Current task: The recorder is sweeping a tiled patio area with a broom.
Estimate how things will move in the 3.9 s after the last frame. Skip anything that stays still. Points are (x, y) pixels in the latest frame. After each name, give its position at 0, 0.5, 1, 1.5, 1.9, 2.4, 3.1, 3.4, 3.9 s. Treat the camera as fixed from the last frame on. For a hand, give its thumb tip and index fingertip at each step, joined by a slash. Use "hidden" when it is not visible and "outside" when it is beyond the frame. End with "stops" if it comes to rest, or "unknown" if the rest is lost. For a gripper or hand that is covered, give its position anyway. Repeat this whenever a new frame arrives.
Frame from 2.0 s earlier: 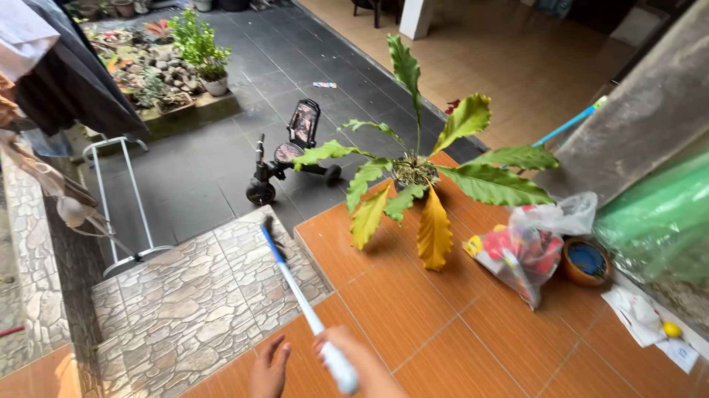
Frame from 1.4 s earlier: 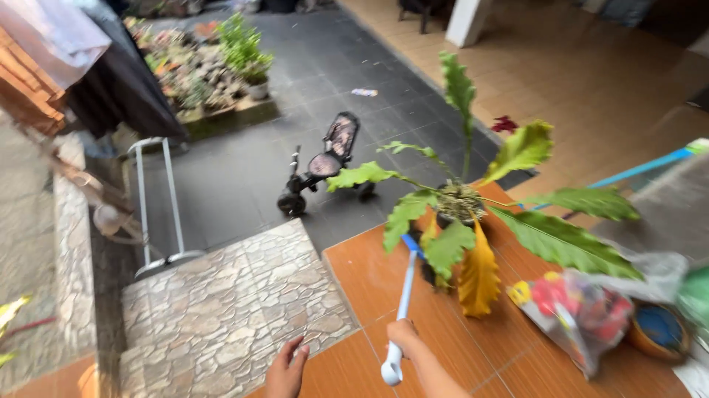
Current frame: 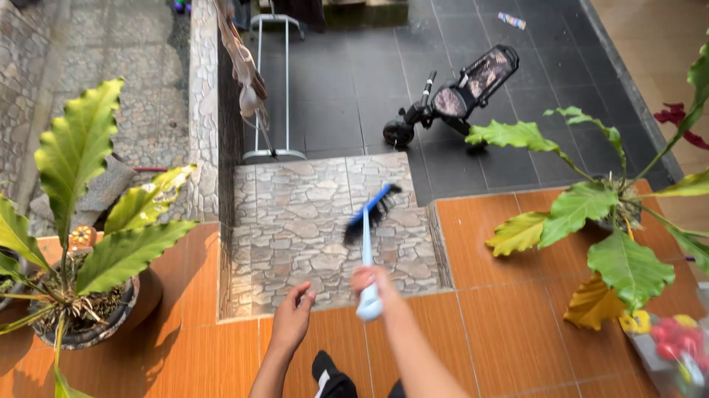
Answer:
blue broom with black bristles: (367, 250) (414, 290) (285, 241) (317, 311) (240, 275) (287, 285) (220, 286) (203, 342) (240, 258)
left hand: (313, 292)/(309, 283) (304, 280)/(301, 271) (247, 285)/(246, 276) (245, 282)/(243, 275) (192, 304)/(193, 298) (202, 298)/(201, 292) (185, 298)/(185, 292) (167, 292)/(169, 285) (167, 297)/(169, 291)
right hand: (363, 265)/(367, 271) (407, 348)/(410, 354) (303, 265)/(307, 268) (304, 368)/(312, 369) (248, 303)/(254, 305) (282, 370)/(286, 373) (229, 353)/(239, 352) (192, 379)/(209, 379) (248, 339)/(251, 339)

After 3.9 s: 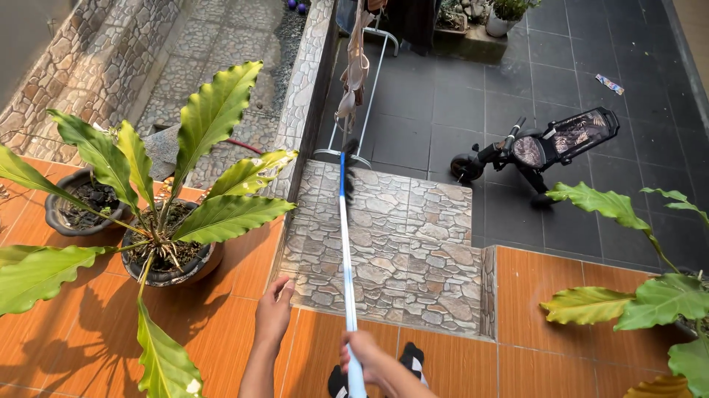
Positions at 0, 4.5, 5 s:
blue broom with black bristles: (347, 265) hidden (438, 191)
left hand: (292, 285)/(290, 279) (377, 192)/(370, 191) (393, 189)/(387, 188)

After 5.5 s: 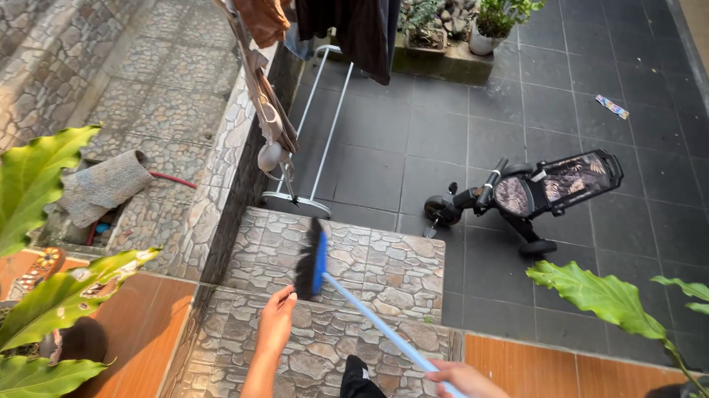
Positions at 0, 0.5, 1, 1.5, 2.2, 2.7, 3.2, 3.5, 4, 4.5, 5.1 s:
blue broom with black bristles: (373, 318) (359, 307) (502, 352) (330, 320) (473, 349) (239, 308) (300, 353) outside outside outside outside
left hand: (295, 294)/(294, 287) (335, 284)/(333, 277) (355, 284)/(353, 275) (330, 289)/(329, 279) (287, 291)/(286, 282) (226, 313)/(227, 304) (160, 387)/(167, 372) outside outside outside outside
right hand: (426, 374)/(420, 362) (393, 359)/(384, 338) outside/(516, 378) (352, 355)/(344, 340) outside/(500, 382) (270, 335)/(272, 332) outside outside outside outside outside

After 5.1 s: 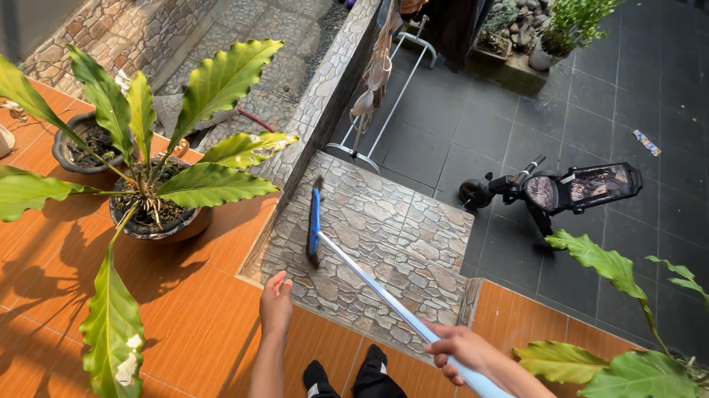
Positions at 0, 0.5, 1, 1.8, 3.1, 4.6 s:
blue broom with black bristles: (379, 291) (401, 346) (384, 337) (519, 352) (496, 283) (495, 188)
left hand: (289, 281)/(284, 272) (329, 291)/(327, 283) (368, 307)/(361, 294) (447, 329)/(439, 315) (455, 236)/(450, 226) (476, 153)/(471, 149)
right hand: (428, 349)/(416, 325) (437, 385)/(436, 385) (401, 377)/(395, 367) outside (489, 312)/(488, 315) (506, 223)/(498, 219)

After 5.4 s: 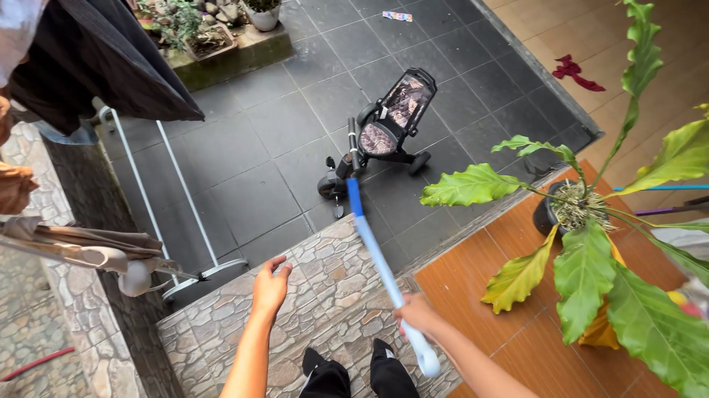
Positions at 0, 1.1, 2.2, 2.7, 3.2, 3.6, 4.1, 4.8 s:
blue broom with black bristles: (383, 271) (209, 391) (245, 389) (418, 279) outside (328, 353) (414, 300) (323, 339)
left hand: (291, 265)/(285, 257) (237, 345)/(229, 340) (267, 364)/(256, 362) (296, 326)/(281, 324) (252, 361)/(238, 355) (262, 361)/(250, 355) (286, 320)/(274, 311) (245, 325)/(234, 317)
right hand: (394, 315)/(392, 309) outside outside/(315, 392) (460, 286)/(453, 283) outside (376, 355)/(374, 353) (440, 334)/(439, 331) (371, 349)/(371, 348)

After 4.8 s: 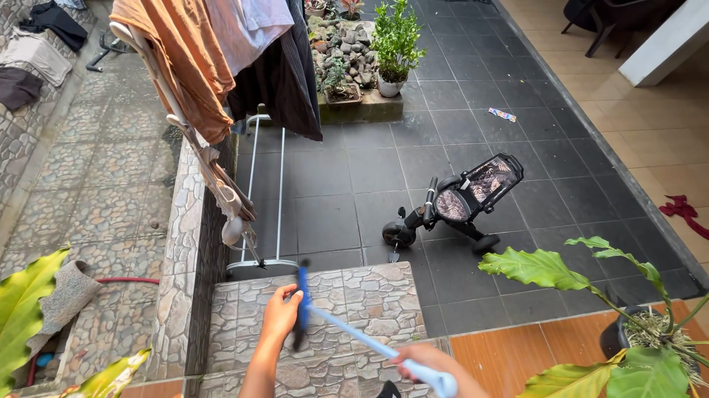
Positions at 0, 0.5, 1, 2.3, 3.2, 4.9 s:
blue broom with black bristles: (357, 334) (420, 253) (406, 154) (405, 78) (443, 48) hidden
left hand: (302, 292)/(295, 285) (380, 233)/(356, 221) (385, 136)/(369, 133) (384, 30)/(378, 27) (436, 34)/(432, 36) (390, 106)/(384, 119)
right hand: (395, 360)/(394, 361) (452, 287)/(451, 292) (441, 139)/(414, 161) (427, 67)/(416, 73) (446, 46)/(446, 46) unknown

